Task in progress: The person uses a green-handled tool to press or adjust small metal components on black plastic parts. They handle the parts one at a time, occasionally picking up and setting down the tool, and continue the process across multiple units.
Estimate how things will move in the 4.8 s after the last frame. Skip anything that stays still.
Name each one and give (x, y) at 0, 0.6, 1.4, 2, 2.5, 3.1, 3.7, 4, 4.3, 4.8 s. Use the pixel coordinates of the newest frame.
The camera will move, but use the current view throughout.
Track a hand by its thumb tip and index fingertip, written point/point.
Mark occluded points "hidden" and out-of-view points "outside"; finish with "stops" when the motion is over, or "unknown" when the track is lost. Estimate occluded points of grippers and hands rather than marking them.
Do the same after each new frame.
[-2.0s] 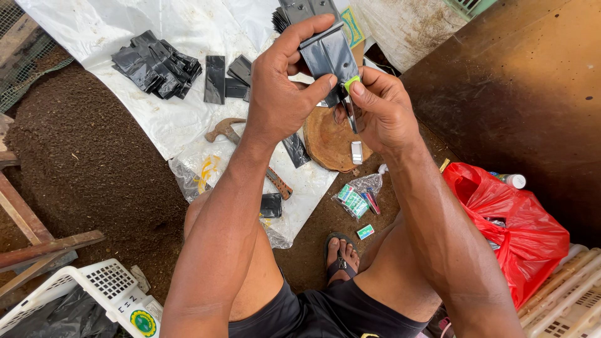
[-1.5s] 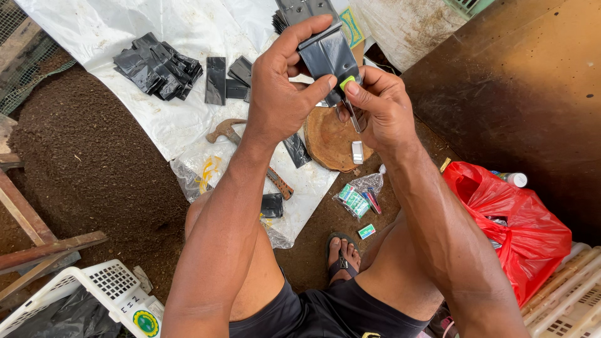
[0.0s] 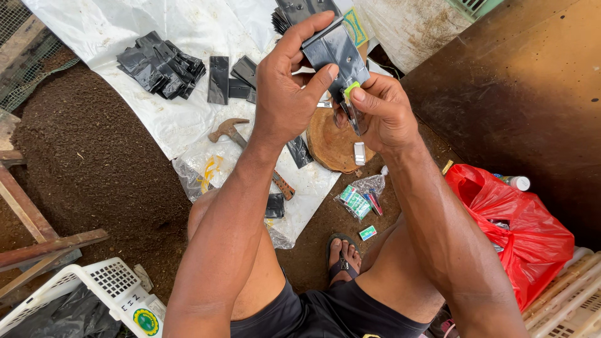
bundle of black plastic seedling bags: (325, 43) (327, 46) (319, 64) (322, 54) (305, 38) (316, 45) stops
small green-tipped metal stapler: (352, 105) (364, 104) (381, 86) (393, 80) (351, 103) (352, 101) (358, 97) (360, 96) (360, 96) (350, 103)
left hand: (333, 68)/(328, 19) (333, 65)/(334, 20) (308, 52)/(298, 16) (337, 61)/(333, 29) (320, 61)/(307, 12) (333, 71)/(322, 19) (331, 70)/(320, 16) (328, 72)/(318, 18) (331, 72)/(321, 18) (329, 66)/(314, 19)
right hand: (356, 91)/(341, 88) (360, 96)/(345, 85) (344, 85)/(348, 90) (365, 73)/(366, 80) (361, 87)/(340, 86) (356, 85)/(342, 82) (364, 81)/(349, 79) (365, 78)/(351, 76) (363, 76)/(354, 77) (355, 90)/(338, 85)

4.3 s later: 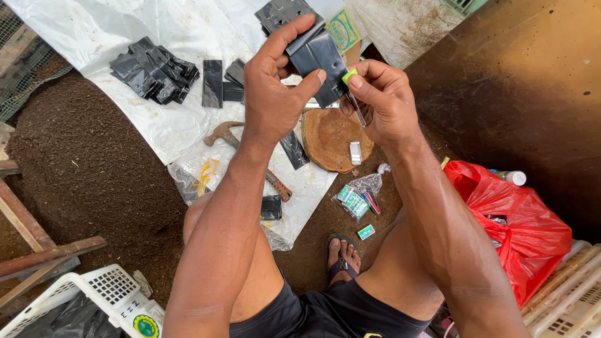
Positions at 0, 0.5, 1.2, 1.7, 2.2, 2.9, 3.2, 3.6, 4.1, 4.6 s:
bundle of black plastic seedling bags: (306, 47) (305, 44) (305, 45) (321, 56) (313, 62) (323, 53) (317, 43) (311, 41) (318, 45) (319, 46)
small green-tipped metal stapler: (353, 96) (343, 104) (336, 104) (390, 81) (378, 84) (395, 80) (386, 84) (354, 106) (352, 102) (350, 102)
left hand: (323, 73)/(310, 20) (321, 67)/(303, 21) (324, 70)/(307, 19) (320, 82)/(322, 35) (305, 52)/(287, 19) (319, 57)/(331, 37) (332, 68)/(327, 27) (327, 66)/(319, 25) (333, 70)/(326, 27) (333, 69)/(325, 26)
right hand: (354, 76)/(346, 77) (347, 90)/(331, 85) (332, 92)/(327, 90) (360, 74)/(358, 69) (343, 88)/(352, 89) (366, 72)/(365, 79) (359, 83)/(358, 82) (363, 89)/(344, 88) (355, 89)/(344, 87) (352, 86)/(343, 85)

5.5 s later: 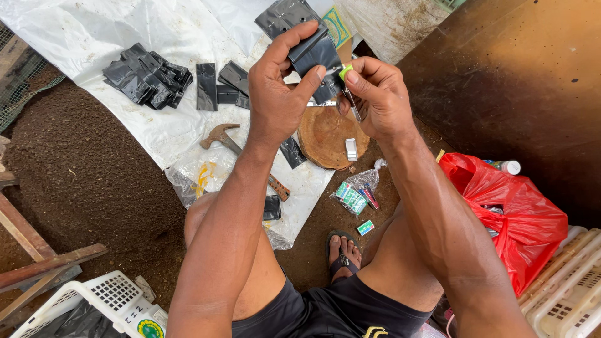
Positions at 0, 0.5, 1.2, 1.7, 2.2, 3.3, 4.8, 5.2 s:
bundle of black plastic seedling bags: (304, 45) (305, 45) (308, 45) (316, 54) (307, 75) (322, 46) (302, 34) (303, 35)
small green-tipped metal stapler: (348, 90) (340, 103) (334, 103) (386, 69) (361, 83) (384, 67) (334, 88) (336, 87)
left hand: (321, 69)/(312, 26) (319, 64)/(305, 21) (324, 69)/(311, 27) (315, 58)/(324, 65) (291, 57)/(255, 12) (330, 65)/(325, 23) (312, 62)/(306, 9) (315, 64)/(307, 9)
right hand: (350, 72)/(342, 75) (343, 89)/(326, 84) (329, 90)/(324, 86) (347, 81)/(352, 54) (331, 91)/(338, 90) (356, 74)/(359, 78) (337, 72)/(327, 71) (336, 72)/(329, 72)

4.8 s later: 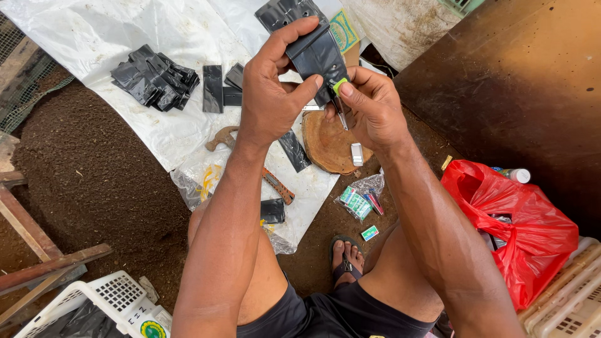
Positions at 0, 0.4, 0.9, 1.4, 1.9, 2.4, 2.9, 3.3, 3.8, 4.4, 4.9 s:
bundle of black plastic seedling bags: (308, 47) (309, 48) (310, 48) (306, 46) (308, 43) (311, 52) (317, 74) (298, 66) (300, 65) (333, 55) (336, 74)
small green-tipped metal stapler: (340, 100) (342, 100) (354, 95) (350, 97) (336, 105) (358, 91) (375, 86) (367, 79) (377, 78) (398, 75) (386, 82)
left hand: (318, 75)/(312, 22) (321, 77)/(313, 22) (321, 78)/(313, 24) (319, 76)/(306, 22) (321, 75)/(307, 21) (316, 64)/(305, 38) (310, 63)/(317, 61) (274, 46)/(298, 60) (288, 52)/(249, 5) (325, 65)/(343, 54) (347, 71)/(352, 91)
right hand: (344, 85)/(333, 83) (343, 84)/(336, 84) (359, 78)/(345, 77) (357, 80)/(342, 78) (340, 91)/(327, 87) (342, 97)/(336, 75) (352, 82)/(347, 65) (325, 82)/(337, 81) (340, 70)/(341, 71) (360, 74)/(364, 77) (344, 94)/(355, 94)

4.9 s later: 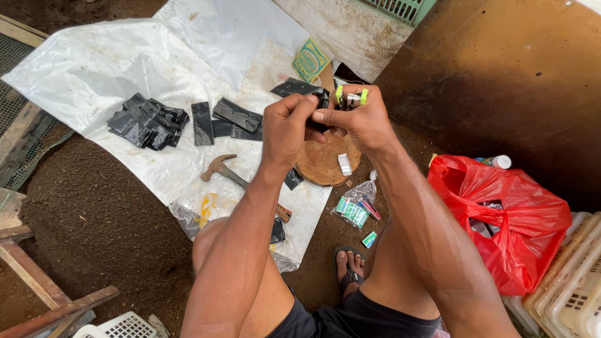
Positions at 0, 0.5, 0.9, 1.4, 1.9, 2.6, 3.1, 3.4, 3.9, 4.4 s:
bundle of black plastic seedling bags: (306, 98) (320, 98) (321, 90) (335, 90) (376, 61) (457, 56) (461, 66) (453, 56) (442, 35) (437, 25)
small green-tipped metal stapler: (350, 98) (358, 102) (369, 98) (384, 92) (441, 74) (504, 85) (510, 91) (510, 85) (508, 60) (494, 65)
left hand: (314, 93)/(323, 109) (327, 108)/(328, 106) (326, 101)/(330, 102) (343, 104)/(348, 101) (392, 72)/(391, 75) (466, 63)/(464, 72) (467, 70)/(464, 82) (448, 54)/(456, 53) (443, 44)/(460, 22) (430, 51)/(445, 37)
right hand: (316, 113)/(326, 111) (327, 116)/(333, 114) (340, 105)/(343, 106) (355, 100)/(356, 100) (412, 76)/(411, 78) (497, 62)/(489, 65) (487, 81)/(489, 87) (490, 75)/(493, 74) (461, 59)/(471, 60) (448, 71)/(457, 69)

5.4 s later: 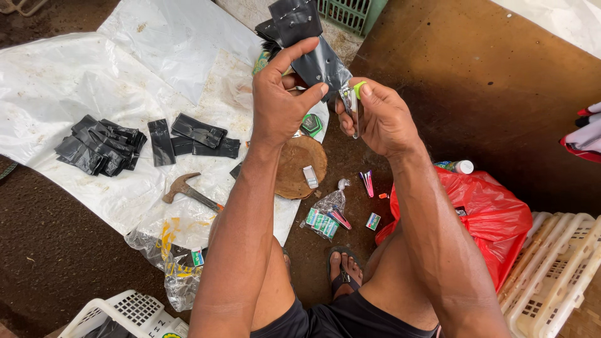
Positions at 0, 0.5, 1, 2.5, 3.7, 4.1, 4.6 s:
bundle of black plastic seedling bags: (306, 49) (313, 48) (322, 51) (318, 55) (328, 66) (332, 85) (333, 72)
small green-tipped metal stapler: (353, 105) (350, 102) (352, 103) (358, 100) (391, 79) (390, 85) (396, 87)
left hand: (325, 86)/(316, 41) (327, 96)/(323, 40) (336, 102)/(335, 46) (321, 85)/(329, 52) (334, 82)/(338, 63) (324, 75)/(315, 38) (322, 75)/(335, 62)
right hand: (366, 85)/(345, 88) (358, 85)/(342, 89) (356, 86)/(346, 91) (367, 82)/(351, 85) (363, 75)/(365, 63) (350, 92)/(362, 90) (365, 80)/(372, 83)

